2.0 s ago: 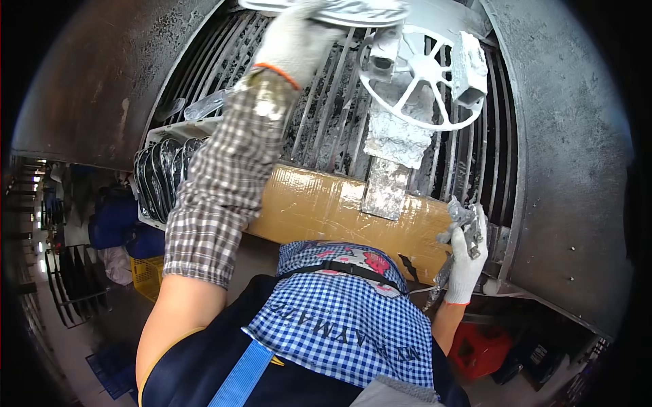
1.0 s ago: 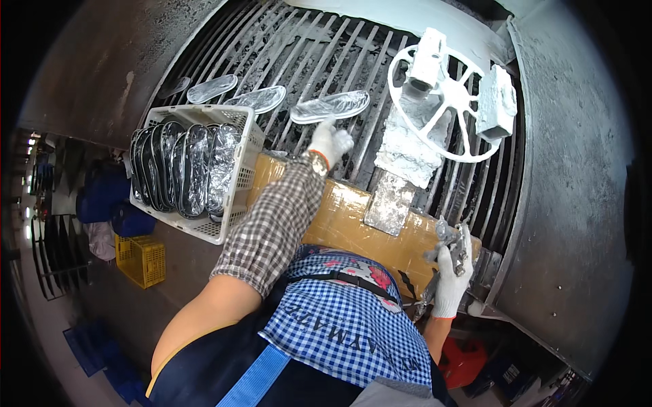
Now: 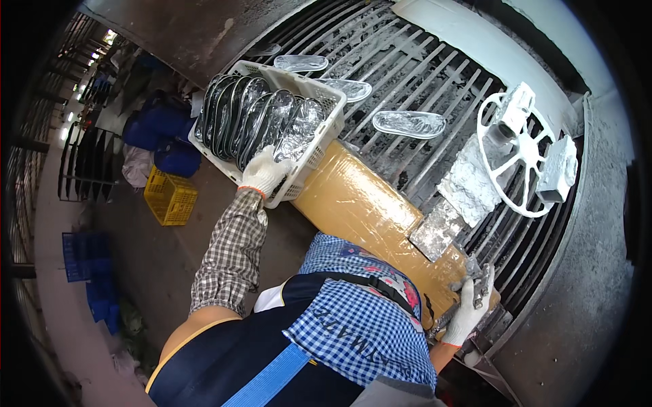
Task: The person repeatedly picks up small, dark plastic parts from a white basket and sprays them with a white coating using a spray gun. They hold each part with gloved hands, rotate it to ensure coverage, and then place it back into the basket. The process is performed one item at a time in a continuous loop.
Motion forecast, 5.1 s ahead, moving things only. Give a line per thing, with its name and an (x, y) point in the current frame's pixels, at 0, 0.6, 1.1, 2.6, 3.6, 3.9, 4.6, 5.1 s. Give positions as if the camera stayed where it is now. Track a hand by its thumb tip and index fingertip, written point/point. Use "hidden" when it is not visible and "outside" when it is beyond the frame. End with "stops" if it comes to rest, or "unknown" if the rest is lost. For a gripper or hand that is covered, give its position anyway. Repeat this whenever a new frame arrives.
paint-coated metal spray gun: (479, 280) (479, 281) (480, 285) (465, 303) (551, 255) (563, 238) (559, 242) (569, 258)
film-wrapped shoe sole: (296, 132) (289, 128) (358, 53) (536, 120) stops
left hand: (290, 164)/(273, 153) (262, 143)/(258, 137) (280, 64)/(292, 52) (518, 72)/(517, 75) (479, 178)/(491, 178) (487, 187)/(494, 182) (483, 181)/(490, 182) (477, 180)/(485, 181)
right hand: (471, 280)/(490, 266) (471, 281)/(490, 267) (471, 286)/(492, 273) (459, 300)/(481, 288) (537, 269)/(564, 231) (542, 254)/(577, 210) (554, 249)/(573, 223) (565, 266)/(581, 242)

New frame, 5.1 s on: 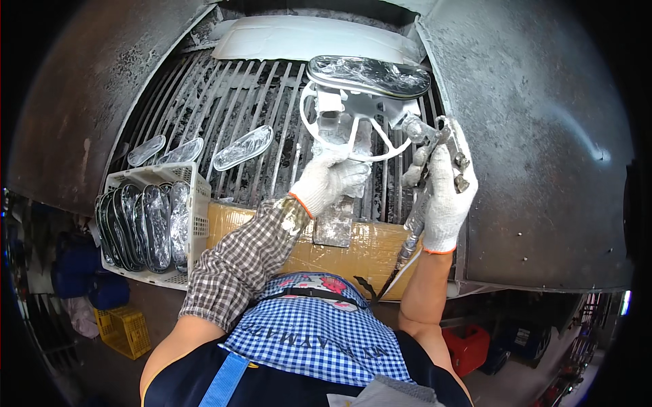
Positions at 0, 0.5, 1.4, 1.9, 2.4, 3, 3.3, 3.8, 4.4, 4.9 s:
paint-coated metal spray gun: (440, 140) (461, 147) (474, 160) (486, 173) (488, 173) (469, 174) (454, 158) (453, 153) (467, 157) (440, 140)
white spoked turntable wheel: (361, 107) (361, 106) (371, 108) (370, 110) (376, 110) (380, 114) (381, 117) (383, 118) (377, 115) (378, 108)
left hand: (341, 153)/(353, 149) (331, 151)/(344, 147) (305, 137)/(321, 133) (290, 126)/(300, 126) (331, 148)/(345, 142) (301, 134)/(316, 131) (289, 121)/(306, 125) (284, 104)/(297, 111) (284, 112)/(300, 115) (312, 134)/(337, 136)
right hand: (437, 148)/(445, 122) (459, 153)/(467, 130) (474, 168)/(479, 143) (490, 184)/(493, 158) (491, 185)/(494, 158) (473, 182)/(473, 152) (455, 168)/(456, 140) (451, 160)/(455, 136) (462, 163)/(474, 142) (437, 151)/(442, 124)

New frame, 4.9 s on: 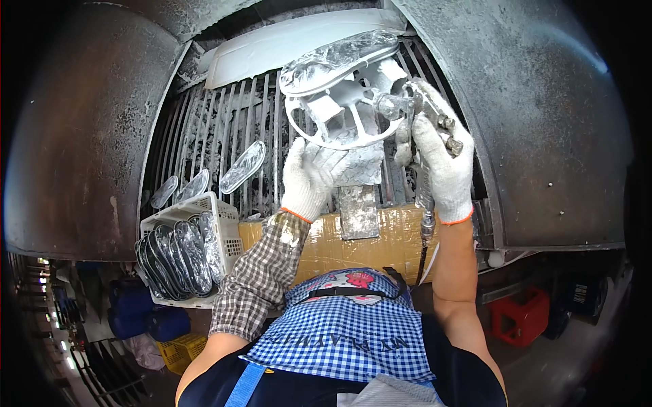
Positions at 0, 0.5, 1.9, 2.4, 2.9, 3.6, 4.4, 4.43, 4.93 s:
paint-coated metal spray gun: (416, 107) (453, 101) (476, 137) (476, 151) (455, 150) (432, 103) (443, 138) (444, 140) (450, 183)
left hand: (297, 138)/(325, 132) (284, 137)/(315, 130) (290, 140)/(320, 135) (271, 134)/(294, 132) (280, 142)/(304, 143) (287, 139)/(319, 137) (268, 125)/(288, 121) (267, 126)/(284, 123) (345, 87)/(353, 82)
right hand: (414, 121)/(414, 89) (451, 110)/(455, 83) (477, 153)/(482, 120) (483, 166)/(486, 132) (457, 173)/(456, 129) (431, 113)/(432, 86) (444, 149)/(445, 114) (446, 151)/(446, 117) (450, 190)/(452, 166)

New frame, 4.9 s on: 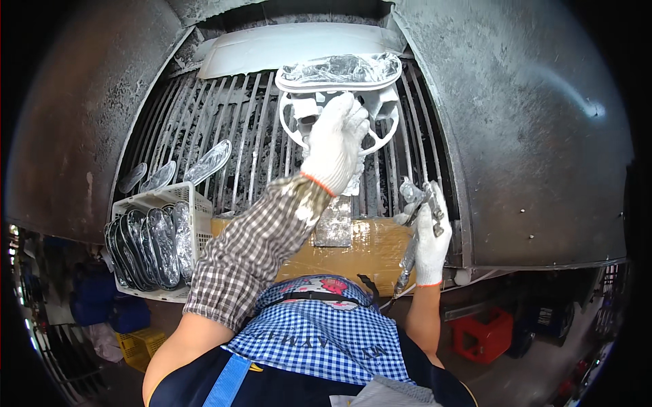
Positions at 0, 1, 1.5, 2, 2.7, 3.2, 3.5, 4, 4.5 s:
paint-coated metal spray gun: (425, 199) (409, 222) (403, 222) (399, 220) (400, 216) (400, 215) (402, 217) (404, 220) (414, 226)
film-wrapped shoe sole: (338, 72) (200, 91) (254, 185) (249, 168) stops
film-wrapped shoe sole: hidden hidden hidden hidden hidden (159, 245) (146, 221) (212, 81) (336, 63)
left hand: (340, 97)/(348, 93) (202, 94)/(205, 84) (249, 184)/(252, 179) (263, 178)/(270, 180) (162, 221)/(142, 212) (157, 218)/(153, 210) (120, 202)/(113, 191) (159, 118)/(158, 98) (286, 67)/(281, 52)
right hand: (424, 206)/(428, 185) (409, 228)/(414, 209) (405, 226)/(410, 207) (403, 223)/(407, 204) (399, 218)/(404, 199) (398, 217)/(403, 199) (400, 221)/(405, 204) (399, 225)/(407, 206) (408, 229)/(418, 210)

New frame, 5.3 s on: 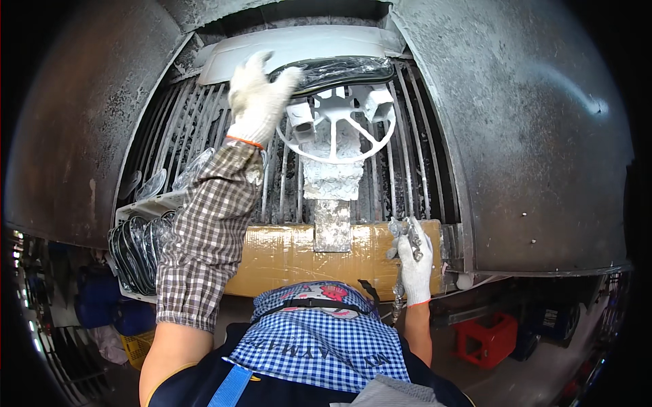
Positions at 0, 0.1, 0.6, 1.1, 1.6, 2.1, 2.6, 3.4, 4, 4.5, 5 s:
paint-coated metal spray gun: (406, 235) (408, 235) (410, 238) (409, 236) (395, 181) (370, 124) (400, 124) (415, 126) (425, 128) (455, 132) (456, 154)
left hand: (302, 74)/(270, 57) (335, 82)/(305, 58) (345, 85)/(335, 77) (315, 90)/(338, 68) (298, 174)/(290, 155) (323, 165)/(331, 151) (324, 168)/(329, 149) (322, 169)/(330, 150) (320, 170)/(328, 150) (302, 163)/(311, 147) (273, 149)/(282, 141)
right hand: (402, 237)/(410, 219) (402, 238)/(409, 220) (405, 243)/(414, 223) (403, 241)/(411, 221) (398, 198)/(398, 163) (370, 142)/(377, 102) (400, 137)/(403, 108) (415, 135)/(421, 108) (425, 139)/(431, 109) (454, 138)/(459, 115) (464, 161)/(466, 135)

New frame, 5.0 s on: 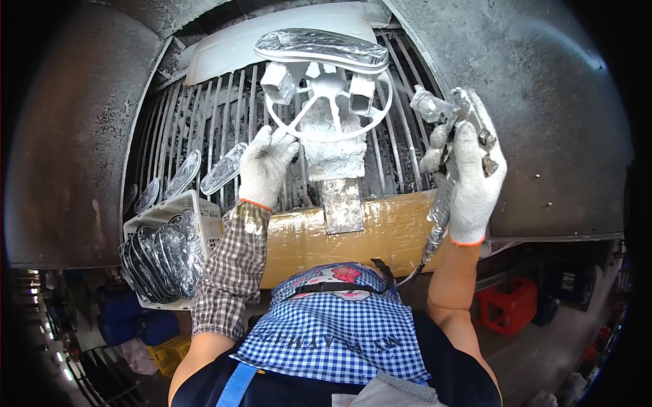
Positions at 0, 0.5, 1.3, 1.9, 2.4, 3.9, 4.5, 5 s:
paint-coated metal spray gun: (454, 115) (450, 126) (413, 120) (426, 107) (424, 110) (470, 113) (465, 128) (471, 134)
left hand: (265, 137)/(274, 127) (305, 146)/(318, 132) (261, 130)/(275, 124) (246, 114)/(256, 112) (289, 145)/(295, 145) (267, 137)/(281, 127) (269, 134)/(277, 129) (297, 142)/(310, 132)
right hand: (464, 122)/(463, 94) (462, 137)/(460, 104) (420, 135)/(416, 102) (432, 115)/(429, 86) (431, 116)/(430, 88) (477, 121)/(478, 96) (475, 142)/(474, 111) (480, 145)/(479, 115)

